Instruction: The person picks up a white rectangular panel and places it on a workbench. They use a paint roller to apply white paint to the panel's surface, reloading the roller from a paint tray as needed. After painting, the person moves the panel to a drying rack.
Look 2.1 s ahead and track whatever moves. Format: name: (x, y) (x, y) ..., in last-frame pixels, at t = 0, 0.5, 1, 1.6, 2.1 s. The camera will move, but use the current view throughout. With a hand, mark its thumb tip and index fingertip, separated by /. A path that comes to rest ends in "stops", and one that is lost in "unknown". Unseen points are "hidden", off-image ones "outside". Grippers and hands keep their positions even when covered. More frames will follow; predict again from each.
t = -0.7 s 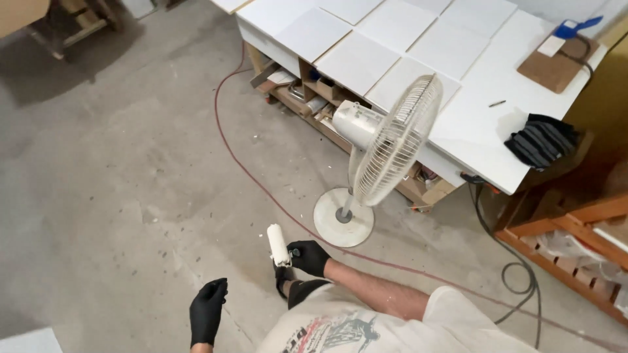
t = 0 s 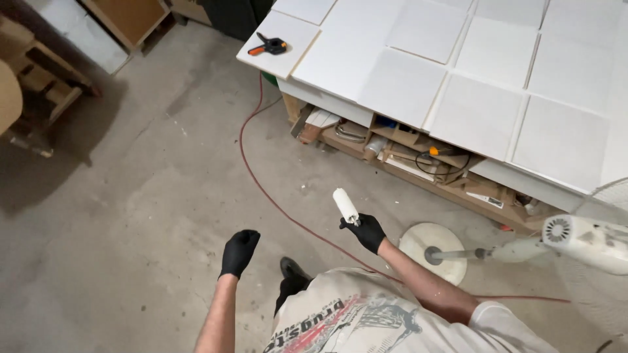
small white paint roller: (346, 207) (333, 140) (341, 103) (325, 62) (316, 62)
black and orange spring clamp: (270, 45) (270, 45) (279, 53) (332, 61) (332, 61)
white rectangular panel: (280, 43) (280, 43) (280, 43) (280, 48) (279, 56)
left hand: (259, 230)/(255, 229) (265, 71)/(274, 58) (292, 77)/(305, 72) (271, 56)/(273, 40) (261, 50)/(262, 51)
right hand: (342, 219)/(346, 224) (316, 141)/(322, 150) (323, 103)/(323, 109) (308, 71)/(315, 67) (296, 66)/(303, 63)

